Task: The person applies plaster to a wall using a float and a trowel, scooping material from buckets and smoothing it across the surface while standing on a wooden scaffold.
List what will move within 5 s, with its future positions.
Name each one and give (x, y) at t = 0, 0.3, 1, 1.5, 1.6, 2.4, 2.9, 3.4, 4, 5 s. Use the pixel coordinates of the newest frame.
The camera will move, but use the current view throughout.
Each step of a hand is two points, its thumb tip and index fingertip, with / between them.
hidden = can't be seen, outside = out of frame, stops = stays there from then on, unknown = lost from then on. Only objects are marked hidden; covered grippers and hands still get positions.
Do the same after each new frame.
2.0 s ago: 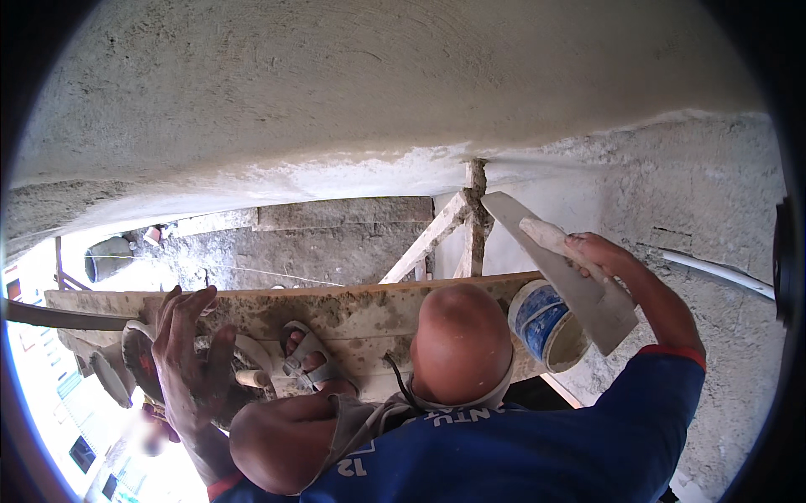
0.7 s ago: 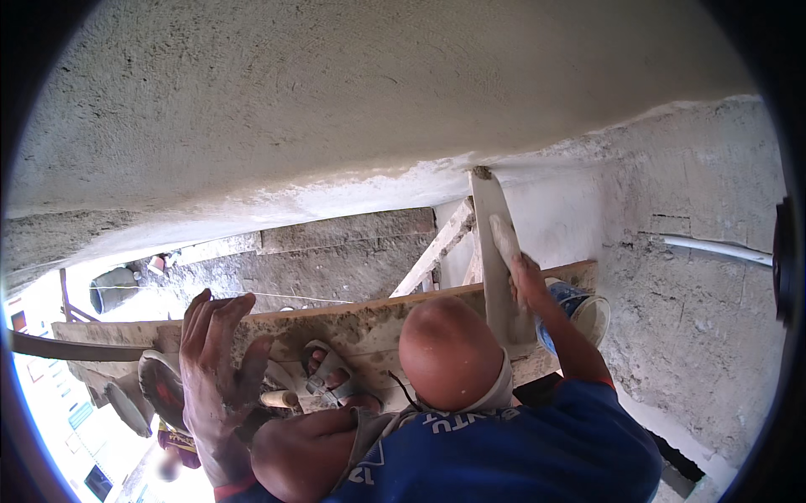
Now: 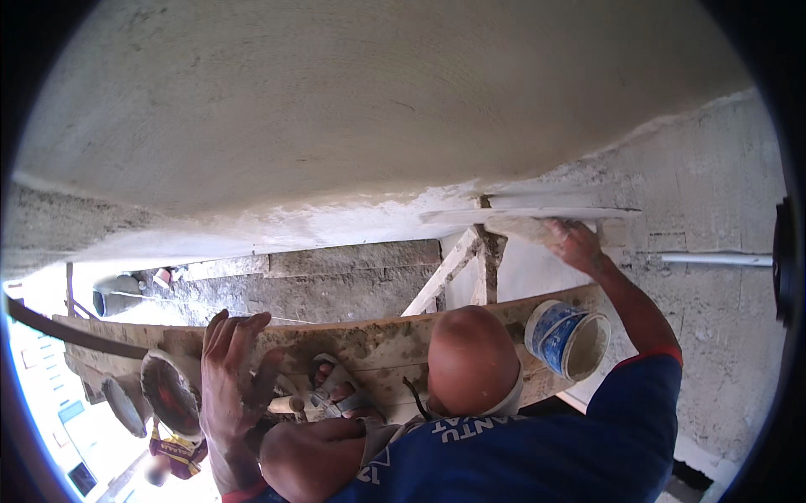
long white plastering float: (531, 220) (522, 177) (251, 177) (264, 167) (305, 176) (377, 190) (486, 184) (322, 197) (404, 2) hidden
left hand: (275, 353)/(263, 317) (278, 364)/(260, 327) (219, 423)/(189, 398) (217, 428)/(185, 400) (218, 434)/(187, 411) (219, 413)/(194, 391) (236, 393)/(214, 369) (226, 402)/(201, 377) (227, 394)/(200, 365) (268, 335)/(247, 302)
right hand: (552, 248)/(547, 221) (548, 204)/(542, 179) (274, 203)/(270, 174) (286, 194)/(278, 161) (324, 202)/(317, 175) (389, 211)/(385, 190) (500, 208)/(497, 188) (335, 212)/(341, 197) (479, 122)/(499, 82) unknown

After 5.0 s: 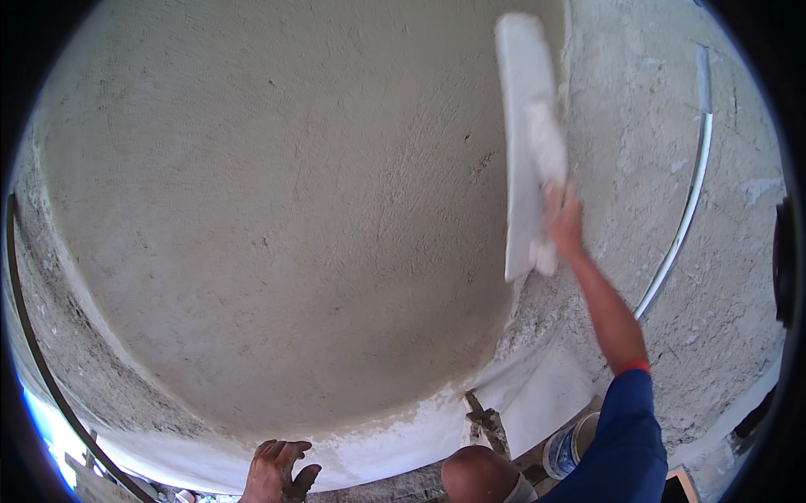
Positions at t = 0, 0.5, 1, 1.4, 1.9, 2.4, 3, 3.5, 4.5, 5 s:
long white plastering float: (530, 148) (524, 232) (390, 301) (286, 414) (350, 446) outside hidden hidden hidden hidden
left hand: (323, 469)/(311, 449) (342, 462)/(334, 441) (316, 495)/(302, 479) outside outside outside unknown
right hand: (553, 185)/(555, 182) (528, 276)/(531, 275) (424, 361)/(426, 334) (307, 432)/(299, 412) (364, 450)/(360, 439) outside outside outside outside outside

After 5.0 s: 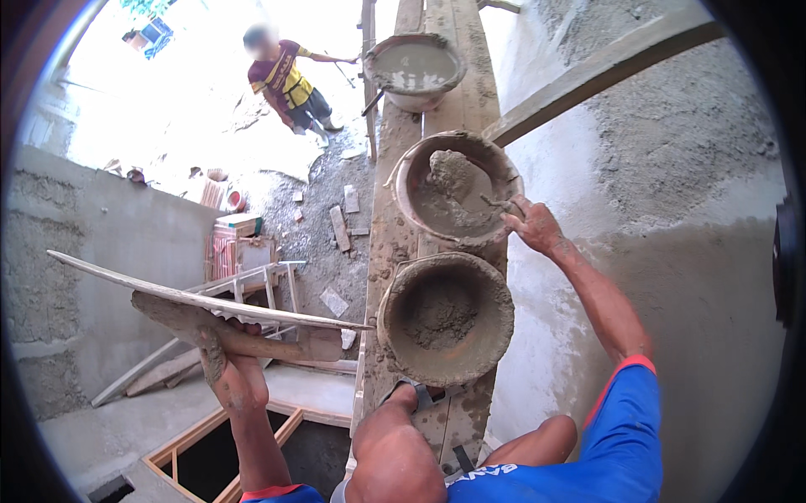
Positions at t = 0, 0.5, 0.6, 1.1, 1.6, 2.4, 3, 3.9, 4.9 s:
long white plastering float: (214, 312) (266, 232) (355, 241) (685, 384) hidden (724, 376) (733, 310) (142, 298) (712, 429)
metal trowel with wooden handle: (476, 191) (567, 239) (603, 291) outside hidden (565, 483) (584, 359) (467, 205) outside
left hand: (203, 334)/(212, 312) (283, 255)/(265, 216) (381, 215)/(359, 165) (707, 388)/(716, 338) unknown
right hand: (502, 217)/(509, 202) (590, 284)/(595, 268) (618, 344)/(625, 322) outside unknown

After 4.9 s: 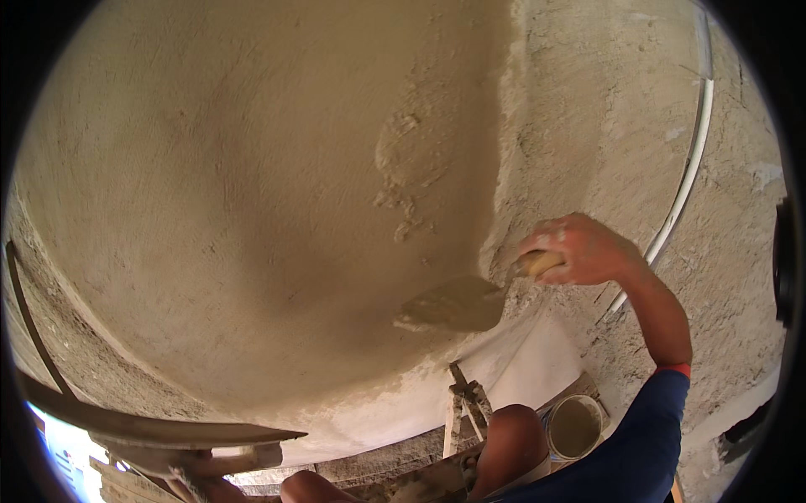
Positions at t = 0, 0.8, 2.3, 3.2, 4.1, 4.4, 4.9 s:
long white plastering float: (164, 438) (162, 408) (387, 180) (503, 122) (507, 92) (437, 133) (484, 125)
metal trowel with wooden handle: (479, 297) (557, 97) hidden hidden hidden hidden hidden
left hand: (171, 463)/(162, 436) (200, 464)/(188, 438) (424, 355)/(373, 307) (450, 345)/(428, 313) (471, 364)/(459, 332) (469, 365)/(461, 337) (459, 378)/(452, 351)
right hand: (542, 286)/(523, 256) (600, 136)/(593, 123) (390, 390)/(392, 341) (507, 160)/(508, 164) (517, 94)/(517, 91) (469, 191)/(488, 159) (495, 154)/(507, 145)

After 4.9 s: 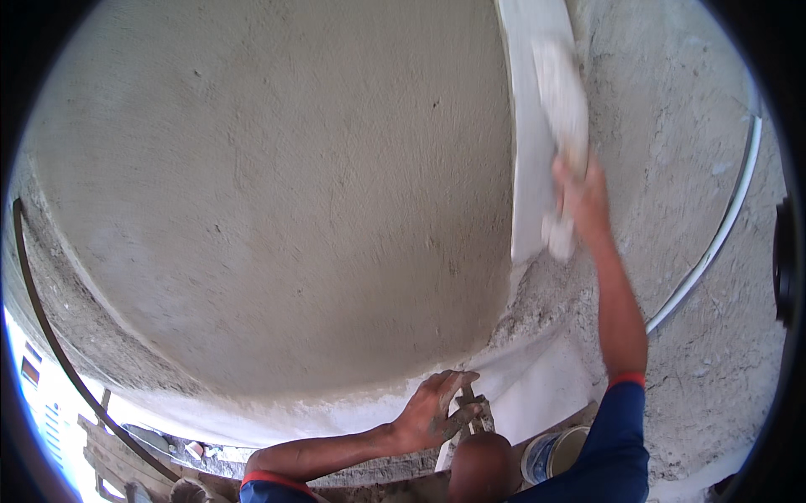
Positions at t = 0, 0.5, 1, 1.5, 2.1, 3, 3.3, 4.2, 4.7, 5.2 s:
long white plastering float: (545, 126) (410, 291) (521, 216) (416, 353) (533, 193) (497, 259) (549, 86) (432, 226) outside (300, 335)
left hand: (478, 409)/(475, 377) (475, 429)/(479, 402) (429, 446)/(433, 421) (421, 456)/(427, 431) (433, 455)/(438, 430) (423, 452)/(428, 426) (437, 441)/(444, 414) (493, 458)/(515, 422) (436, 458)/(456, 418) outside/(407, 476)
right hand: (556, 161)/(568, 152) (452, 341)/(461, 317) (518, 237)/(522, 236) (422, 380)/(429, 368) (538, 204)/(539, 201) (485, 310)/(501, 296) (560, 102)/(564, 110) (453, 290)/(475, 254) outside (332, 366)/(313, 331)

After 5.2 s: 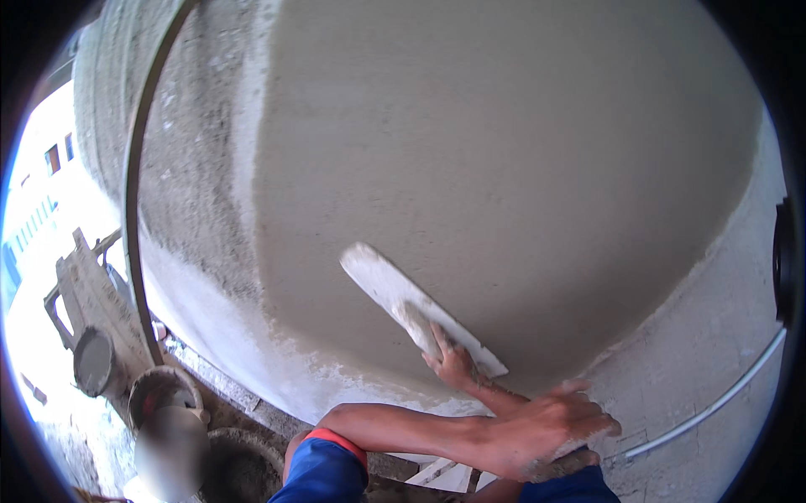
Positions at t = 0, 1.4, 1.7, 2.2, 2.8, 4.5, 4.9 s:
long white plastering float: (419, 312) (655, 77) (690, 222) (561, 359) (536, 367) (330, 358) (364, 378)
left hand: (587, 458)/(614, 428) (561, 412)/(573, 382) (548, 335)/(548, 308) (498, 257)/(499, 214) (507, 251)/(501, 207) (162, 487)/(156, 463) (183, 462)/(170, 445)
right hand: (426, 353)/(438, 315) (675, 57)/(691, 54) (700, 241)/(715, 235) (534, 387)/(541, 388) (503, 391)/(508, 392) (310, 353)/(314, 355) (351, 382)/(354, 383)

